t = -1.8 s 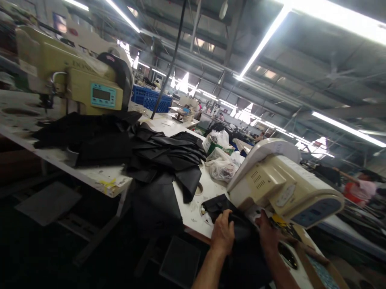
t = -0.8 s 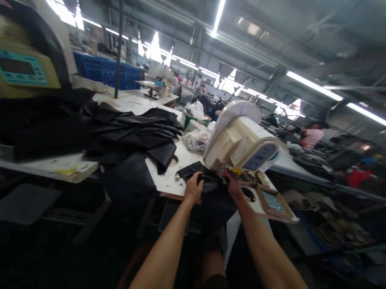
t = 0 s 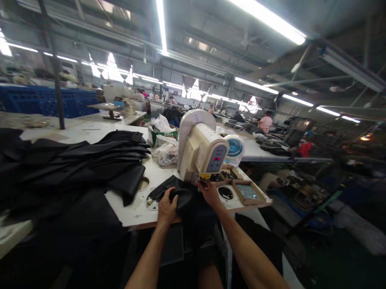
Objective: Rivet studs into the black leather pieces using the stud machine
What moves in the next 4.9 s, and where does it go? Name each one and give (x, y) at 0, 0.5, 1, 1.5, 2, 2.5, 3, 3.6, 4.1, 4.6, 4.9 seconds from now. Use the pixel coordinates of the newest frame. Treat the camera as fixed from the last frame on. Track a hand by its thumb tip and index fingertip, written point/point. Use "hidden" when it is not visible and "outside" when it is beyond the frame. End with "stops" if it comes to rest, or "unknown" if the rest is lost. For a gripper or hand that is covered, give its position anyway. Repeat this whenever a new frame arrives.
black leather piece: (190, 206) (189, 207) (195, 208) (199, 208) (198, 208) (197, 208) (200, 209) stops
left hand: (176, 195)/(175, 189) (178, 195)/(175, 189) (177, 195)/(169, 188) (188, 191)/(180, 184) (218, 171)/(206, 148) (216, 166)/(206, 147) (216, 165)/(205, 148) (216, 165)/(206, 148) (215, 168)/(206, 148) (222, 167)/(209, 147) (223, 166)/(210, 147)
right hand: (198, 184)/(197, 183) (208, 187)/(208, 180) (211, 195)/(208, 194) (211, 196)/(208, 196) (214, 195)/(210, 195) (213, 196)/(209, 195) (216, 194)/(211, 195) (221, 190)/(213, 195) stops

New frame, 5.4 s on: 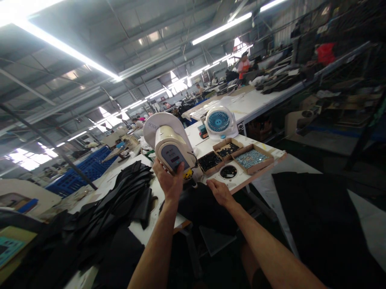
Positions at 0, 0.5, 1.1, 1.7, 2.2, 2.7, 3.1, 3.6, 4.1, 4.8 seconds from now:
left hand: (183, 163)/(160, 155) (183, 163)/(160, 154) (183, 164)/(160, 155) (180, 166)/(159, 155) (178, 167)/(161, 155) (177, 167)/(160, 155) (174, 172)/(160, 158) (162, 188)/(167, 191) (172, 202)/(176, 207) (181, 206)/(182, 213)

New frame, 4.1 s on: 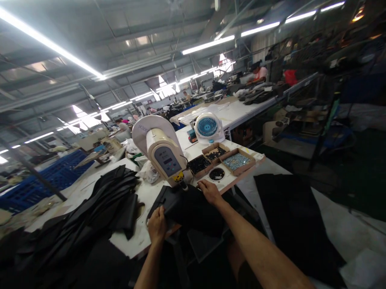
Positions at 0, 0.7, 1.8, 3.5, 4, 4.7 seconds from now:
left hand: (161, 207)/(166, 212) (172, 210)/(172, 217) (164, 208)/(167, 219) (162, 211)/(168, 217) (161, 212)/(168, 216) (163, 212)/(167, 209)
right hand: (199, 183)/(197, 187) (195, 189)/(194, 188) (179, 189)/(181, 186) (168, 188)/(182, 189) (169, 189)/(182, 189) (199, 177)/(205, 180)

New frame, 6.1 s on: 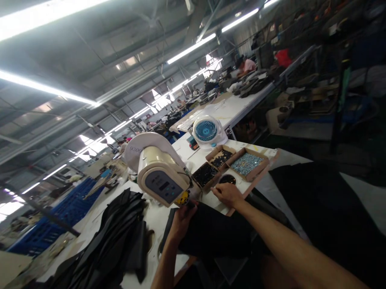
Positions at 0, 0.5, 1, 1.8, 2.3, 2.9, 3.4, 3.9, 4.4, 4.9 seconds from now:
left hand: (196, 207)/(198, 204) (197, 207)/(197, 204) (197, 206)/(196, 204) (193, 206)/(192, 205) (197, 207)/(194, 202) (196, 210)/(193, 205) (199, 212)/(195, 204) (198, 213)/(196, 206) (194, 219)/(193, 211) (188, 223)/(191, 219)
right hand: (212, 188)/(218, 195) (213, 189)/(218, 195) (213, 189)/(218, 195) (213, 190)/(218, 195) (213, 190)/(218, 195) (213, 191)/(218, 195) (212, 195)/(217, 196) (203, 208)/(207, 209) (204, 209)/(207, 210) (195, 212)/(193, 202)

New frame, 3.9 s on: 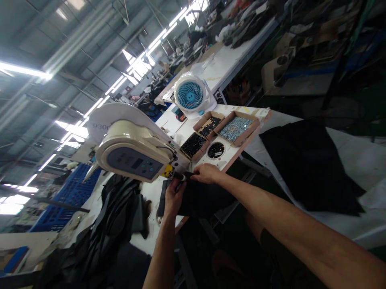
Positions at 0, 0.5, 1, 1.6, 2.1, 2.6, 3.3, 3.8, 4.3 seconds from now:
black leather piece: (198, 196) (201, 197) (199, 197) (198, 200) (196, 200) (198, 200) (195, 202) stops
left hand: (186, 183)/(184, 177) (182, 189)/(182, 182) (177, 193)/(181, 189) stops
right hand: (191, 178)/(195, 178) (192, 179)/(195, 179) (183, 183)/(179, 174) (181, 183)/(178, 176) (180, 183)/(178, 175) (182, 180)/(177, 175) (185, 181)/(180, 174) (183, 183)/(180, 175) (162, 181)/(166, 176)

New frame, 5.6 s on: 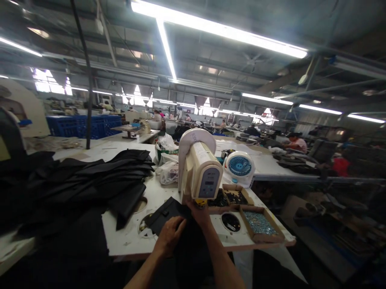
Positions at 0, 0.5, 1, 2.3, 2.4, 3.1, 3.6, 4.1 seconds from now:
left hand: (185, 220)/(186, 226) (185, 220)/(185, 226) (188, 224)/(187, 225) (182, 220)/(183, 221) (180, 219)/(181, 219) (175, 223)/(171, 227) (176, 221)/(171, 232) (173, 222)/(169, 232)

